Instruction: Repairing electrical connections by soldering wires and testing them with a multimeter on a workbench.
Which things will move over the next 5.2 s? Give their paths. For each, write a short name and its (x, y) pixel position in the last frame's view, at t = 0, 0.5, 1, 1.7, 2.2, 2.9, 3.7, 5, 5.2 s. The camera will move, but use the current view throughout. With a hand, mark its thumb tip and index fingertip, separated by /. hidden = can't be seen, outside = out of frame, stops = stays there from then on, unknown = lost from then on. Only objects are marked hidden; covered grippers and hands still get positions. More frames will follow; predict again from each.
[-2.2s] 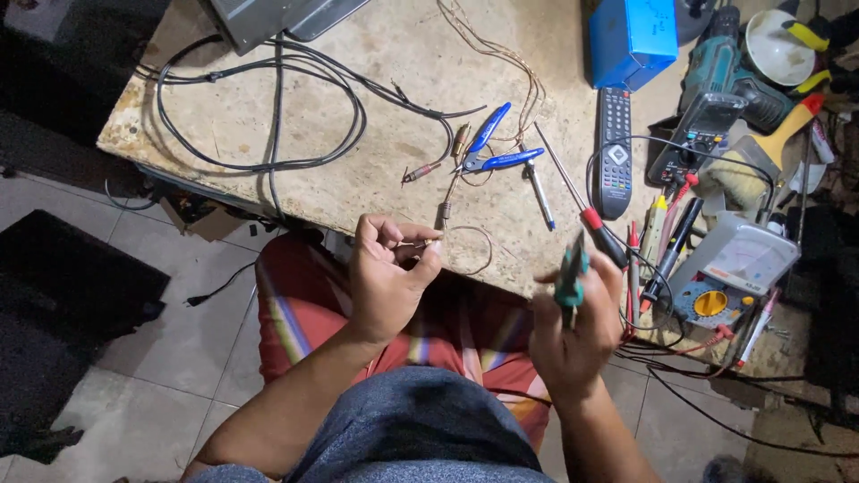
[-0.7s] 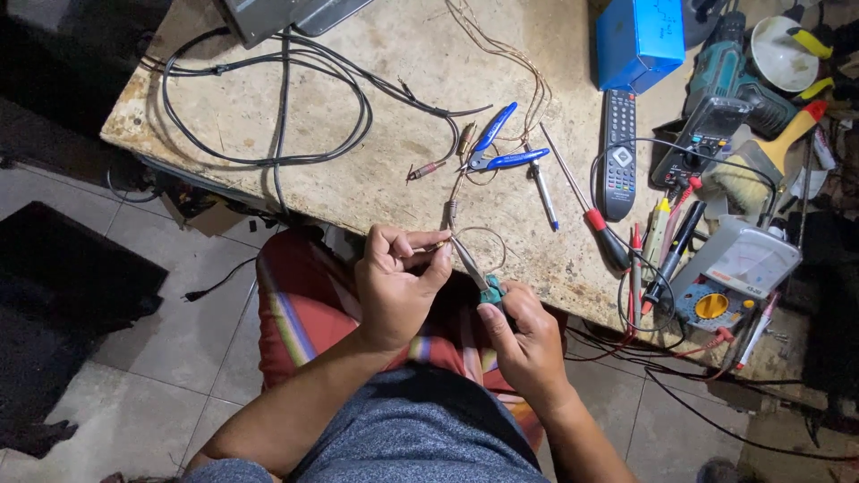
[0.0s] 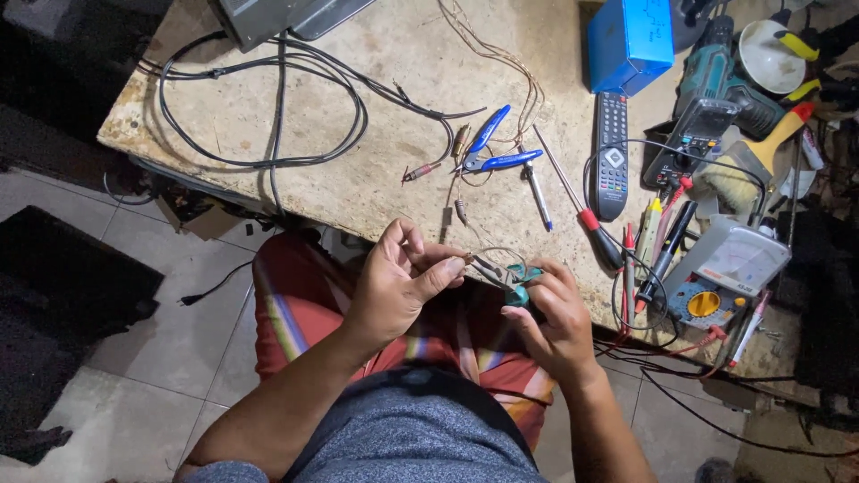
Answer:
green-handled needle-nose pliers: (511, 280) (523, 281) (526, 288) (508, 296) (503, 299) (570, 287) (561, 208) stops
copper-colored audio cable with gold plug: (478, 241) (486, 240) (489, 242) (492, 244) (491, 240) (476, 176) (418, 221) (460, 275) (440, 257)
gray multimeter probe with red lead: hidden hidden hidden hidden hidden hidden hidden (812, 348) (669, 330)
gray multimeter probe with black lead: hidden hidden hidden hidden hidden hidden hidden (798, 369) (688, 353)
left hand: (457, 262)/(420, 251) (461, 271)/(428, 258) (465, 279)/(433, 262) (466, 267)/(425, 265) (472, 269)/(460, 248) (464, 206)/(478, 182) (503, 236)/(500, 233) (434, 214)/(429, 225) (513, 298)/(516, 280)
right hand: (504, 307)/(523, 307) (515, 305)/(535, 296) (525, 316)/(546, 308) (510, 320)/(525, 342) (506, 317)/(509, 340) (567, 305)/(573, 316) (697, 351)/(699, 345) (778, 373)/(791, 378) (662, 369)/(672, 359)

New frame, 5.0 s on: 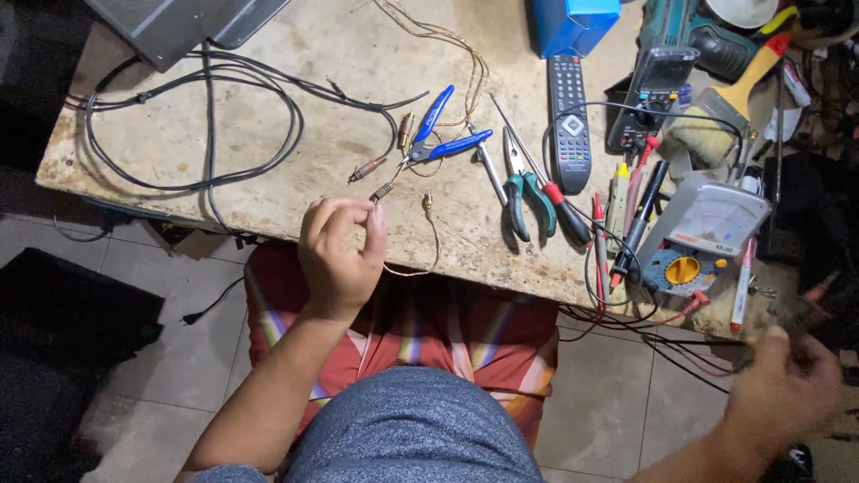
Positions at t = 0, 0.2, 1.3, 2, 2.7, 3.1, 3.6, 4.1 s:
copper-colored audio cable with gold plug: (403, 272) (376, 257) (376, 257) (346, 242) (348, 238) (367, 234) (369, 234) (356, 233)
gray multimeter probe with red lead: (811, 299) (649, 299) (318, 220) (400, 250) (399, 257) stops
gray multimeter probe with black lead: (797, 323) (669, 321) (442, 177) (488, 217) (505, 271) (501, 271) stops
left hand: (374, 211)/(372, 223) (470, 288)/(464, 270) (368, 200)/(364, 200) (435, 238)/(420, 235) stops
right hand: (776, 330)/(791, 333) (644, 342)/(654, 330) (448, 200)/(429, 188) (467, 216)/(467, 203) (472, 248)/(479, 242) (470, 245)/(474, 242) stops

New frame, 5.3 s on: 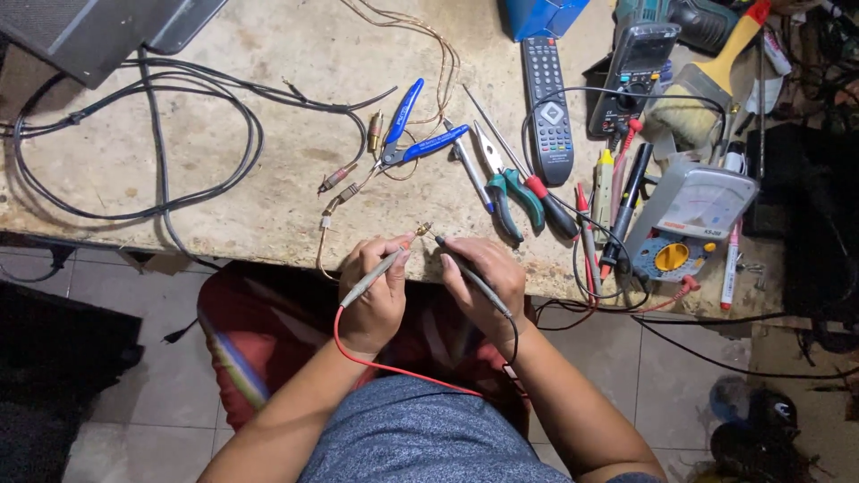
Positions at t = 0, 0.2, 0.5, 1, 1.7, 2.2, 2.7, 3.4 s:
gray multimeter probe with red lead: (372, 276) (371, 277) (373, 276) (370, 276) (373, 275) (373, 274) (371, 277) (422, 277)
gray multimeter probe with black lead: (476, 279) (475, 277) (478, 281) (474, 279) (481, 283) (466, 293) (465, 293) (422, 352)
left hand: (410, 251)/(398, 252) (410, 250)/(400, 252) (410, 250)/(402, 250) (411, 252)/(398, 251) (412, 248)/(400, 248) (416, 251)/(403, 249) (416, 250)/(402, 248) (422, 266)/(425, 263)
right hand: (444, 256)/(445, 244) (443, 253)/(445, 242) (447, 256)/(448, 244) (444, 257)/(443, 244) (449, 256)/(450, 245) (442, 258)/(445, 248) (443, 259)/(445, 250) (377, 336)/(377, 314)

